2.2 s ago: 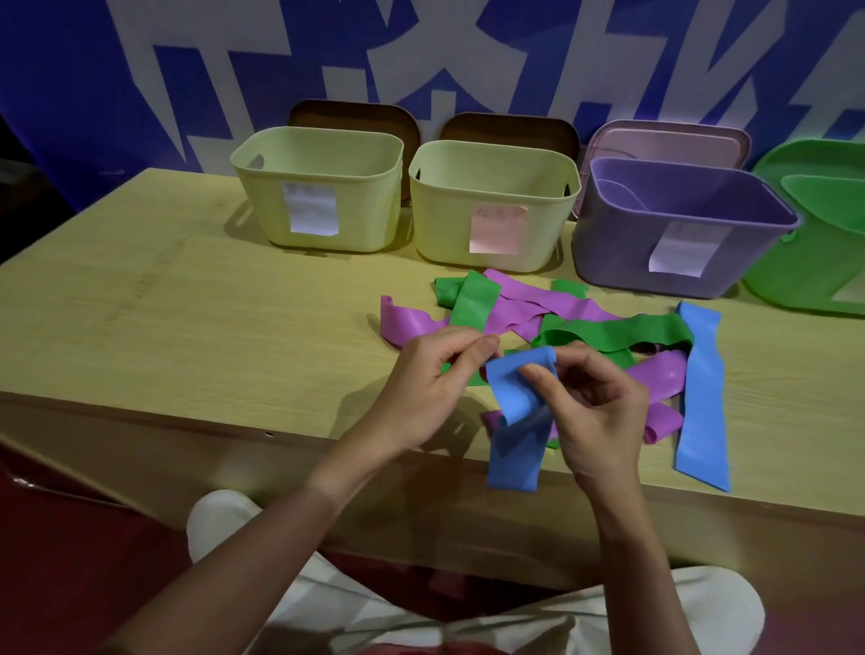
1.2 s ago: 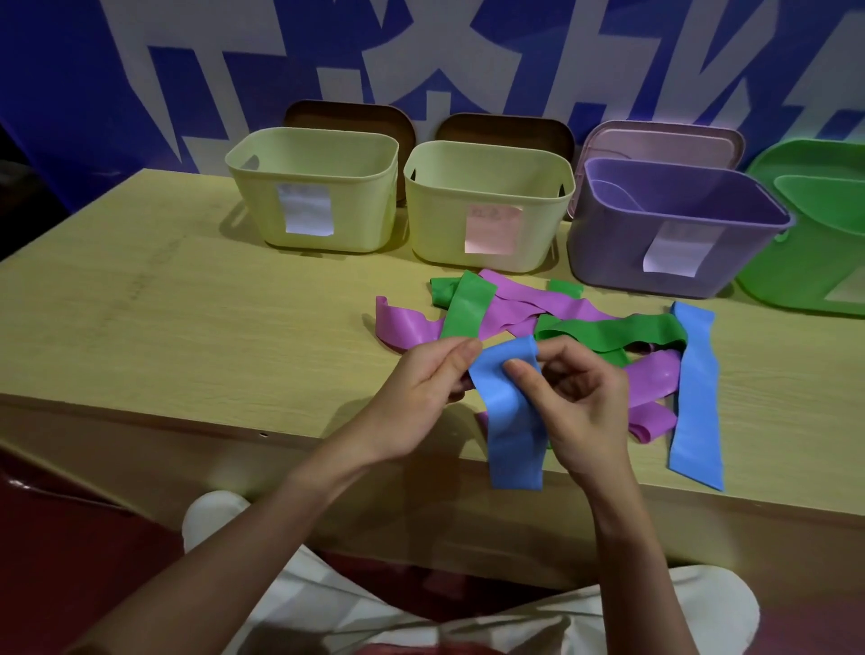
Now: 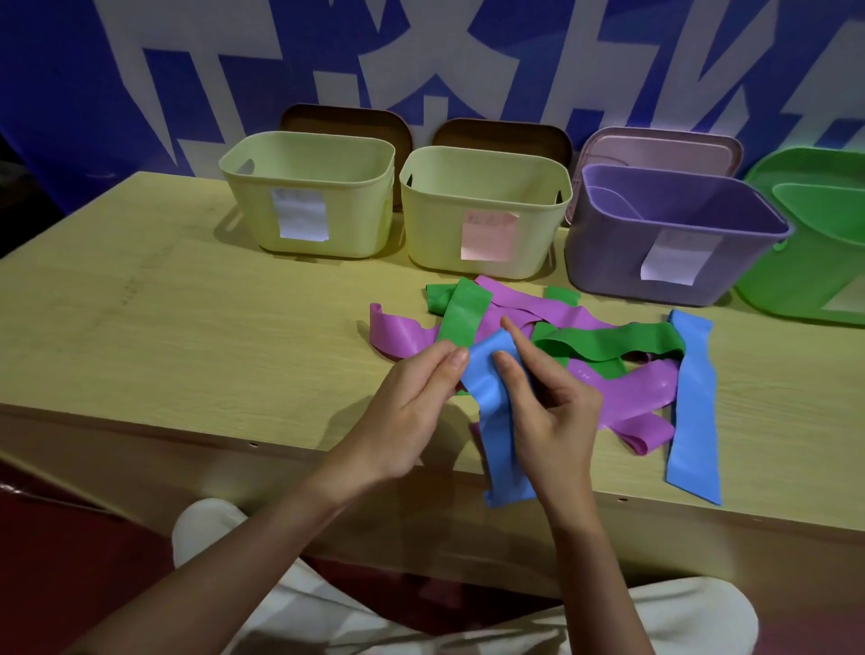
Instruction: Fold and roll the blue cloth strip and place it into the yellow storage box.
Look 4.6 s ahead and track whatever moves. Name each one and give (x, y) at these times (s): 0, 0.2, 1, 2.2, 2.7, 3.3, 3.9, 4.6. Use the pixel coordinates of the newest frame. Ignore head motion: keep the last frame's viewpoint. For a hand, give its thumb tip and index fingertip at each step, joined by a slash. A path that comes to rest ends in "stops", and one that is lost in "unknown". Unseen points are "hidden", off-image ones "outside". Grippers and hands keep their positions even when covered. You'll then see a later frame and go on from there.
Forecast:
left hand: (471, 349)/(456, 385) (468, 348)/(456, 379) (462, 352)/(450, 388) (475, 387)/(457, 408) (471, 373)/(468, 416) (461, 362)/(450, 404) (474, 366)/(465, 402) (475, 364)/(463, 404)
right hand: (498, 357)/(512, 314) (492, 352)/(507, 308) (486, 354)/(485, 366) (484, 377)/(498, 363) (496, 382)/(499, 367) (492, 380)/(491, 353) (491, 377)/(498, 355) (496, 374)/(501, 357)

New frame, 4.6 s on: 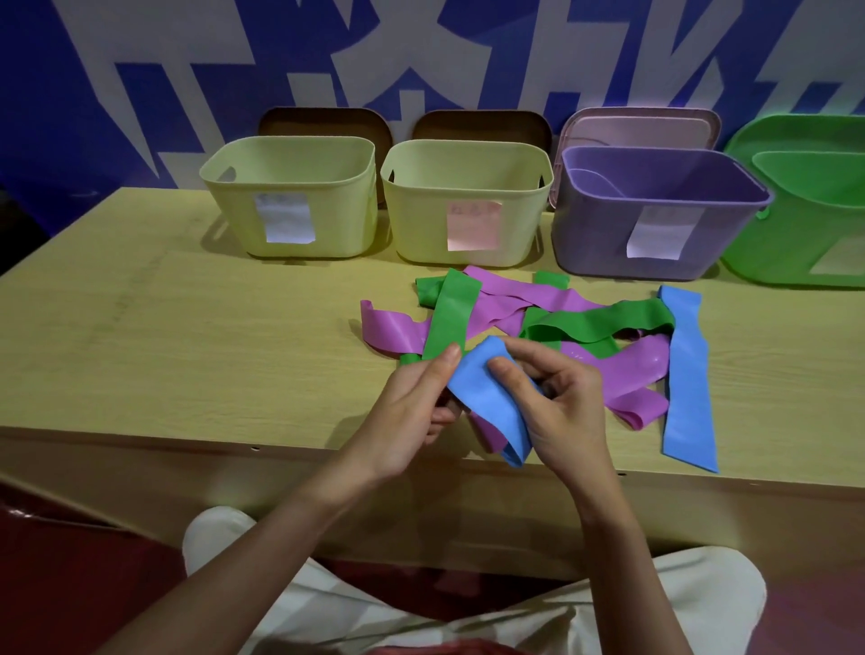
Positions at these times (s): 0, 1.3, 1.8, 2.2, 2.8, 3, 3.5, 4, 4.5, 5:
blue cloth strip: (491, 397) (493, 384) (493, 371) (499, 378) (489, 370) (492, 371) (479, 366) (480, 366) (478, 357) (483, 355)
left hand: (463, 349)/(455, 390) (465, 353)/(467, 392) (451, 329)/(441, 394) (455, 342)/(476, 379) (455, 342)/(460, 388) (463, 331)/(467, 384) (456, 337)/(462, 375) (462, 340)/(462, 395) (466, 357)/(459, 387) (470, 349)/(478, 382)
right hand: (485, 359)/(489, 341) (482, 354)/(478, 349) (485, 354)/(483, 327) (488, 360)/(492, 339) (483, 358)/(487, 324) (490, 356)/(492, 329) (483, 363)/(490, 340) (483, 362)/(484, 331) (478, 365)/(485, 337) (488, 357)/(496, 323)

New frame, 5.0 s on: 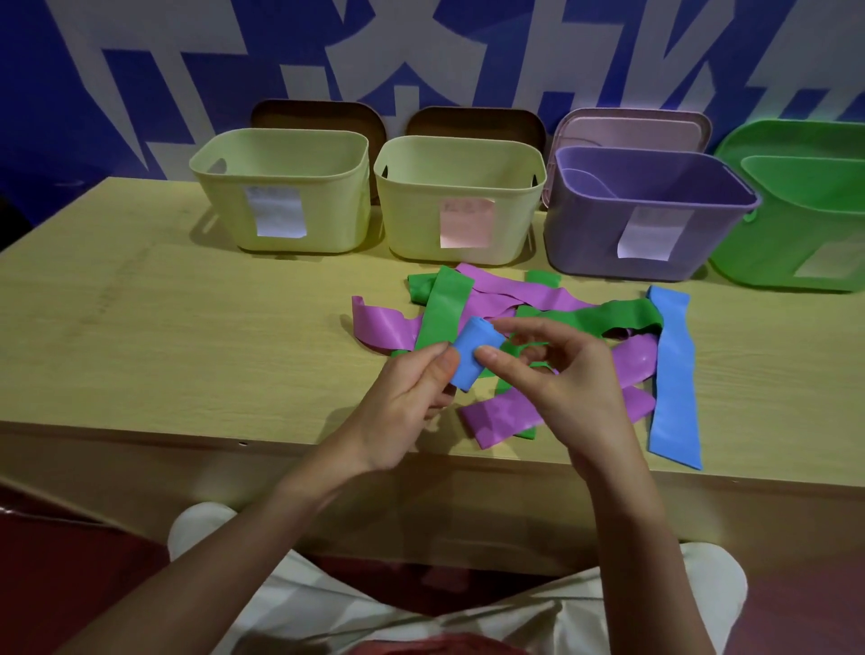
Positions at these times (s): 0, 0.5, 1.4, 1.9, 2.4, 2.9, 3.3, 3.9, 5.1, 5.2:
blue cloth strip: (473, 351) (439, 355) (348, 281) (319, 159) (327, 178) (336, 200) (338, 198) (330, 125) hidden hidden
left hand: (460, 345)/(468, 379) (433, 332)/(433, 391) (341, 289)/(349, 291) (320, 183)/(313, 167) (332, 192)/(324, 187) (339, 210)/(328, 203) (349, 209)/(329, 202) (396, 151)/(401, 154) (562, 310)/(568, 302) (566, 304)/(574, 298)
right hand: (478, 354)/(486, 320) (456, 359)/(447, 333) (366, 261)/(357, 243) (361, 169)/(363, 154) (354, 170)/(352, 163) (351, 169)/(350, 159) (351, 152)/(350, 129) (465, 139)/(462, 119) (699, 275)/(718, 256) (701, 272)/(733, 240)

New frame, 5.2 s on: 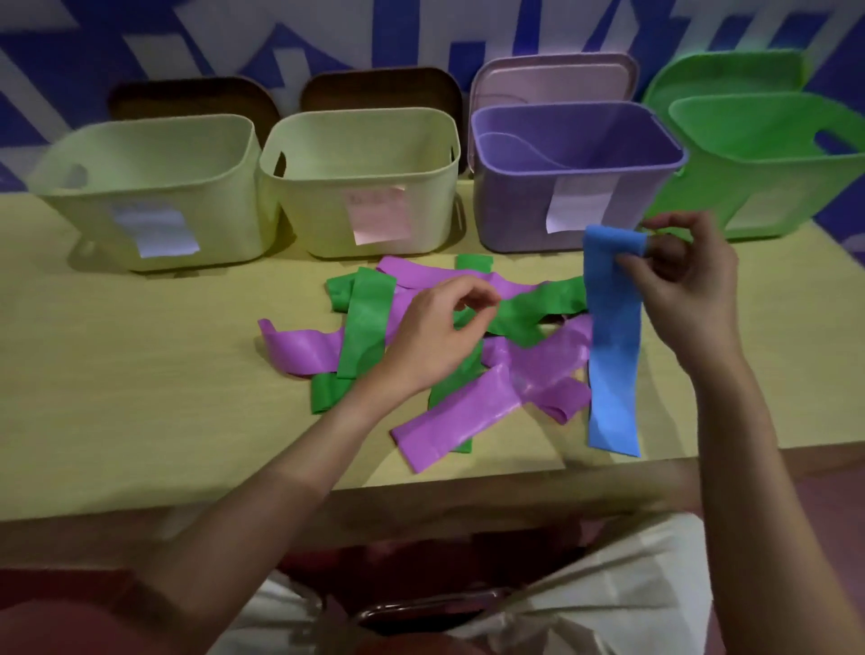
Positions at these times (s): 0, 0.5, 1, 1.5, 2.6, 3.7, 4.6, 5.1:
blue cloth strip: (614, 340) (551, 383) (547, 432) (501, 395) (187, 405) (193, 373) (169, 395) (173, 393)
left hand: (489, 307)/(497, 298) (495, 333)/(508, 335) (502, 408)/(505, 370) (432, 342)/(422, 330) (28, 373)/(17, 365) (149, 286)/(145, 280) (213, 467)/(214, 465) (212, 468)/(217, 471)
right hand: (625, 257)/(652, 224) (539, 372)/(557, 309) (514, 384)/(548, 343) (486, 422)/(482, 405) (305, 351)/(308, 323) (212, 468)/(214, 460) (243, 453)/(238, 454) (242, 454)/(243, 449)

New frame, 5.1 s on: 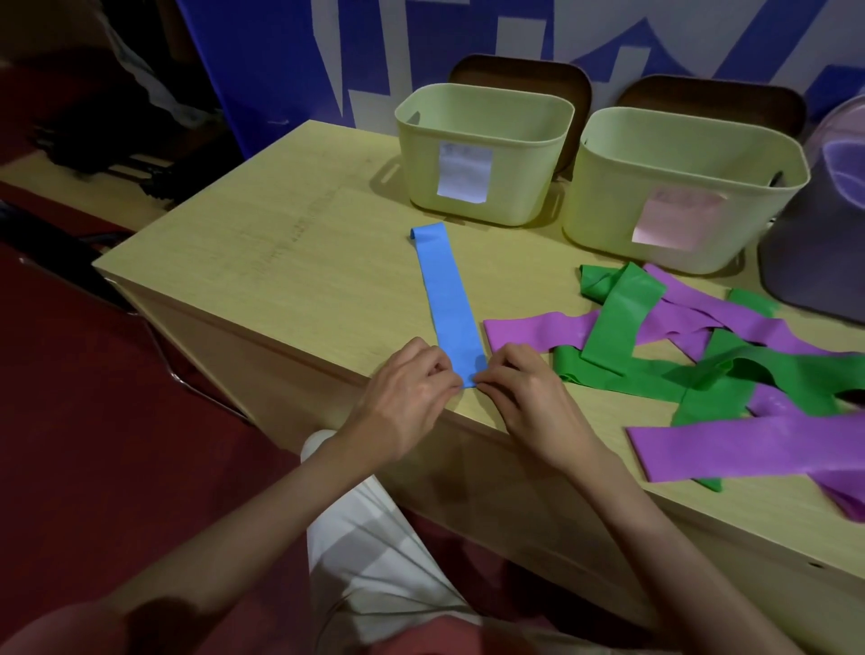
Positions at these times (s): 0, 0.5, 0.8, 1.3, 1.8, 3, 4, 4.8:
blue cloth strip: (450, 305) (449, 304) (449, 304) (450, 302) (446, 303) (531, 362) (603, 471) (616, 479)
left hand: (458, 381)/(452, 386) (447, 370)/(454, 374) (452, 369)/(437, 336) (453, 368)/(453, 373) (451, 365)/(454, 366) (521, 301)/(524, 319) (586, 333)/(579, 373) (607, 346)/(587, 398)
right hand: (481, 382)/(477, 379) (488, 373)/(486, 374) (483, 373)/(485, 381) (496, 382)/(481, 366) (478, 378)/(477, 366) (573, 313)/(558, 319) (618, 352)/(651, 388) (656, 367)/(651, 413)

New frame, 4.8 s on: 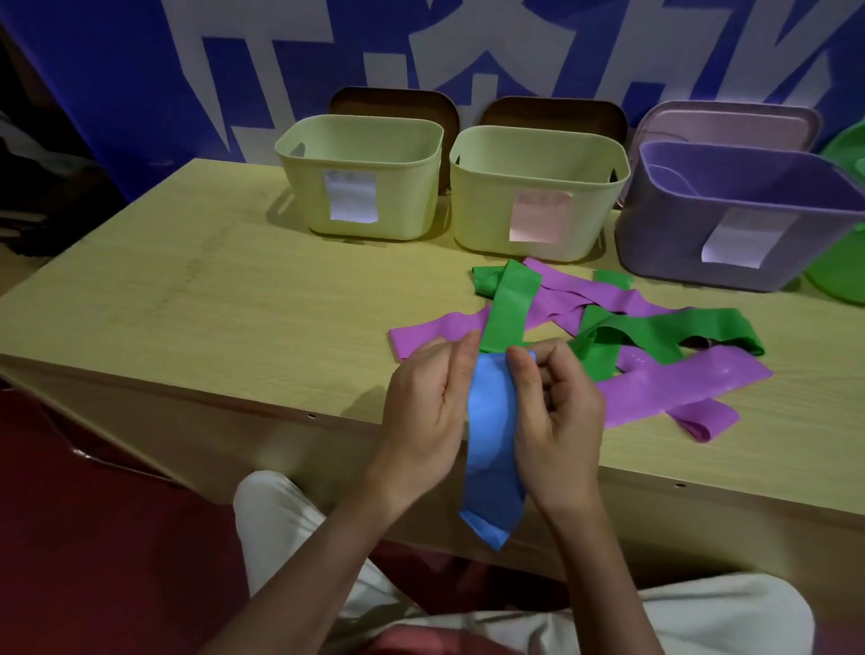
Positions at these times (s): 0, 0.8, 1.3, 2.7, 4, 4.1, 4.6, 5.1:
blue cloth strip: (492, 446) (485, 438) (499, 433) (476, 427) (503, 435) (502, 423) (515, 425) (521, 412)
left hand: (468, 333)/(461, 381) (463, 324)/(472, 378) (475, 333)/(466, 385) (473, 317)/(463, 385) (476, 335)/(473, 396) (474, 330)/(472, 394) (492, 317)/(500, 379) (478, 332)/(484, 386)
right hand: (508, 344)/(514, 383) (497, 365)/(503, 347) (512, 361)/(518, 383) (487, 368)/(494, 370) (503, 377)/(515, 392) (499, 376)/(518, 364) (512, 373)/(530, 376) (522, 372)/(540, 333)

